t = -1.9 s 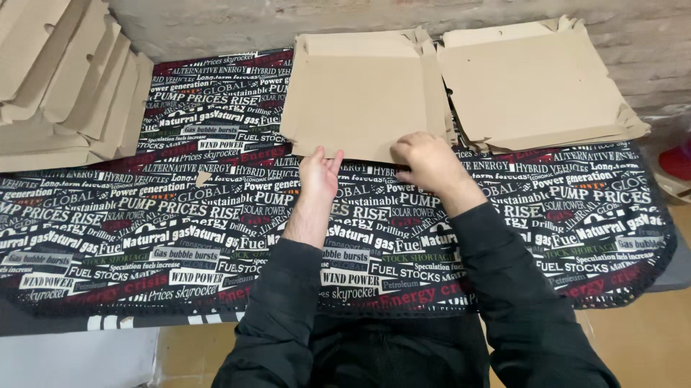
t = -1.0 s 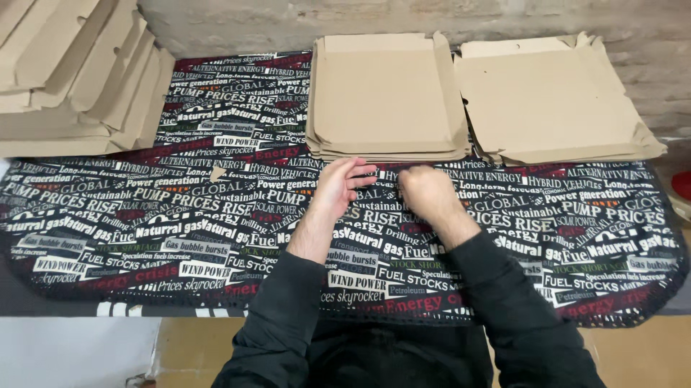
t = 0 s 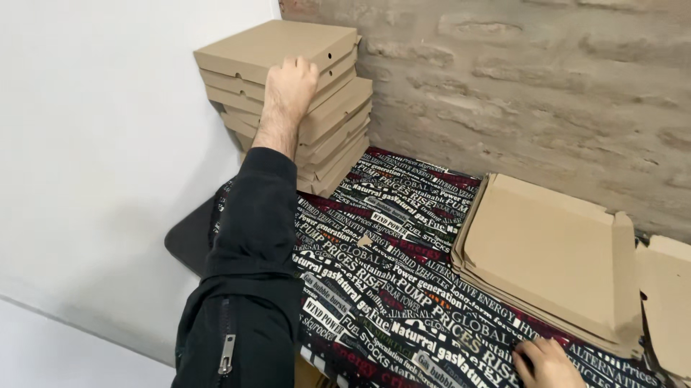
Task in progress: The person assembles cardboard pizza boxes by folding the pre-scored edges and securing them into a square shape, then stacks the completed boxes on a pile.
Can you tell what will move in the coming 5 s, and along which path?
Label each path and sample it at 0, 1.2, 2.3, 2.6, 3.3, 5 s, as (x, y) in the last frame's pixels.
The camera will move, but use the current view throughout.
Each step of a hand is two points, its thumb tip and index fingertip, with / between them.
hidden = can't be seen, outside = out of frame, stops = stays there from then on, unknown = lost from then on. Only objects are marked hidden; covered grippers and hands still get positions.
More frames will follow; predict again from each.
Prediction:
cardboard pizza box lid: (279, 48) (277, 40) (365, 121) (431, 213) (515, 321) outside
cardboard pizza box base: hidden hidden hidden hidden (553, 248) (509, 301)
left hand: (300, 84)/(305, 77) (274, 73)/(273, 55) (414, 183)/(408, 176) (488, 347)/(489, 331) outside (453, 279)/(435, 273)
right hand: (513, 354)/(517, 351) (515, 357)/(520, 357) (485, 262)/(466, 236) (540, 252)/(516, 241) (607, 367)/(614, 358) outside

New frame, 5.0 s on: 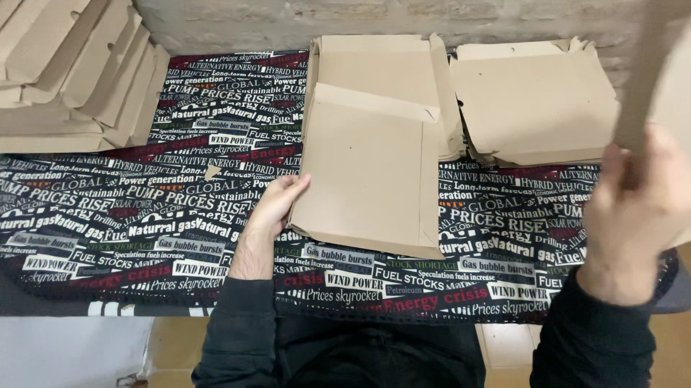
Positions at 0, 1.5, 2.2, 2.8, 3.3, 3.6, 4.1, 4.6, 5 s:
cardboard pizza box lid: (661, 70) (579, 172) stops
cardboard pizza box base: (367, 170) (399, 119) (423, 115) (400, 157) (381, 177) (390, 138) (426, 61) (392, 71) (383, 67)
left hand: (310, 177)/(299, 178) (346, 197)/(311, 164) (361, 217)/(364, 207) (224, 168)/(284, 156) (297, 182)/(296, 171) (292, 144)/(290, 136) (338, 99)/(328, 94) (320, 128)/(307, 112) (321, 124)/(313, 113)
right hand: (620, 146)/(649, 121) (422, 175)/(431, 164) (439, 168)/(448, 161) (480, 144)/(461, 142) (455, 175)/(457, 169) (462, 175)/(471, 155) (497, 108)/(517, 91) (451, 124)/(466, 100) (462, 129)/(461, 130)

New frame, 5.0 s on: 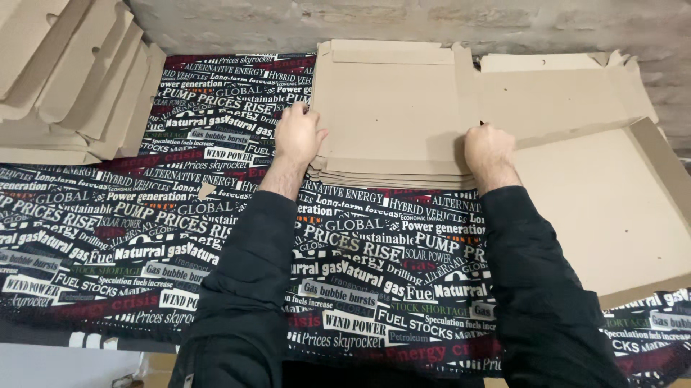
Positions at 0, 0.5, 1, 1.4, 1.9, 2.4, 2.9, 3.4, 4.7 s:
cardboard pizza box lid: (605, 210) (610, 214) (608, 210) (464, 212) (422, 176) (419, 152) (426, 188) (409, 147) (440, 165)
cardboard pizza box base: (394, 108) (324, 156) stops
left hand: (325, 133)/(317, 120) (360, 171)/(355, 172) (419, 230)/(422, 207) (420, 229)/(413, 205) (364, 196)/(354, 184) (331, 190)/(339, 183) (327, 184)/(340, 178) (359, 202)/(350, 181) (349, 193)/(331, 177)
right hand: (477, 143)/(477, 144) (492, 184)/(496, 183) (546, 216)/(545, 208) (417, 249)/(412, 222) (502, 239)/(502, 258) (479, 185)/(478, 186) (529, 179)/(520, 178) (468, 196)/(461, 176) (503, 191)/(504, 176)

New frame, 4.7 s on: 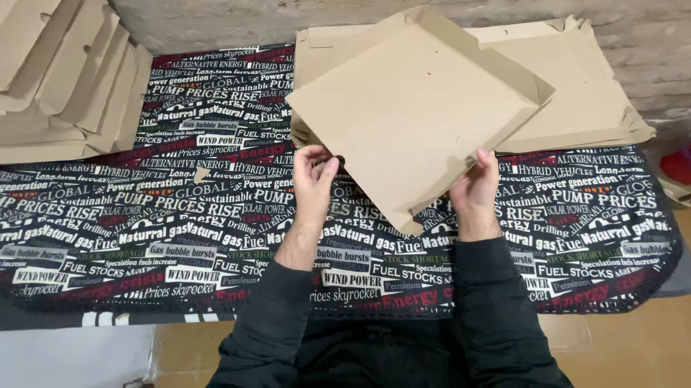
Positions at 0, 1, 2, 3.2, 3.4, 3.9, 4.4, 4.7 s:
cardboard pizza box lid: (416, 119) (396, 164) (391, 138) (438, 91) (452, 92) (568, 67) (540, 84) (539, 85)
left hand: (336, 159)/(319, 147) (298, 157)/(296, 148) (302, 162)/(301, 148) (388, 198)/(388, 196) (381, 195)/(382, 193) stops
right hand: (479, 147)/(480, 135) (486, 151)/(470, 153) (535, 132)/(476, 118) (439, 151)/(456, 139) (476, 153)/(484, 144) (565, 125)/(570, 122) (547, 135)/(544, 143) (552, 139)/(558, 143)

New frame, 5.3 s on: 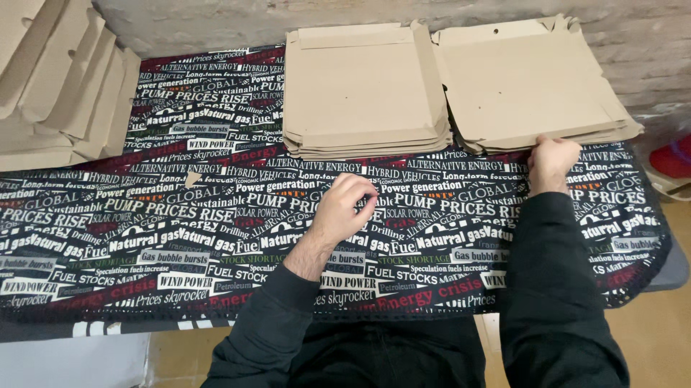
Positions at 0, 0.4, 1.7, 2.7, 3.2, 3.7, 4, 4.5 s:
right hand: (538, 141)/(542, 147) (543, 148)/(546, 151) (546, 125)/(545, 125) (579, 137)/(586, 136) (550, 151)/(566, 137) (520, 132)/(531, 136) (516, 139)/(525, 143) (436, 177)/(445, 179)

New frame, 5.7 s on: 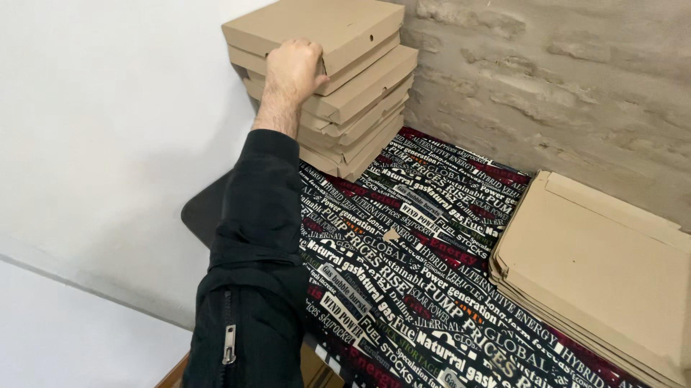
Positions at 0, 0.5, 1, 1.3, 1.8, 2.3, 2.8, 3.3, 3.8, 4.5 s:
cardboard pizza box lid: (313, 27) (313, 21) (355, 95) (508, 256) (576, 374) (559, 379) (591, 385) outside outside outside
cardboard pizza box base: hidden hidden hidden hidden hidden hidden hidden outside outside (543, 368)
left hand: (331, 82)/(315, 59) (304, 59)/(310, 38) (398, 154)/(396, 143) outside (511, 386)/(502, 346) (454, 321)/(445, 293) (474, 325)/(460, 287) (486, 324)/(488, 302) (445, 334)/(443, 339) (458, 307)/(452, 301)

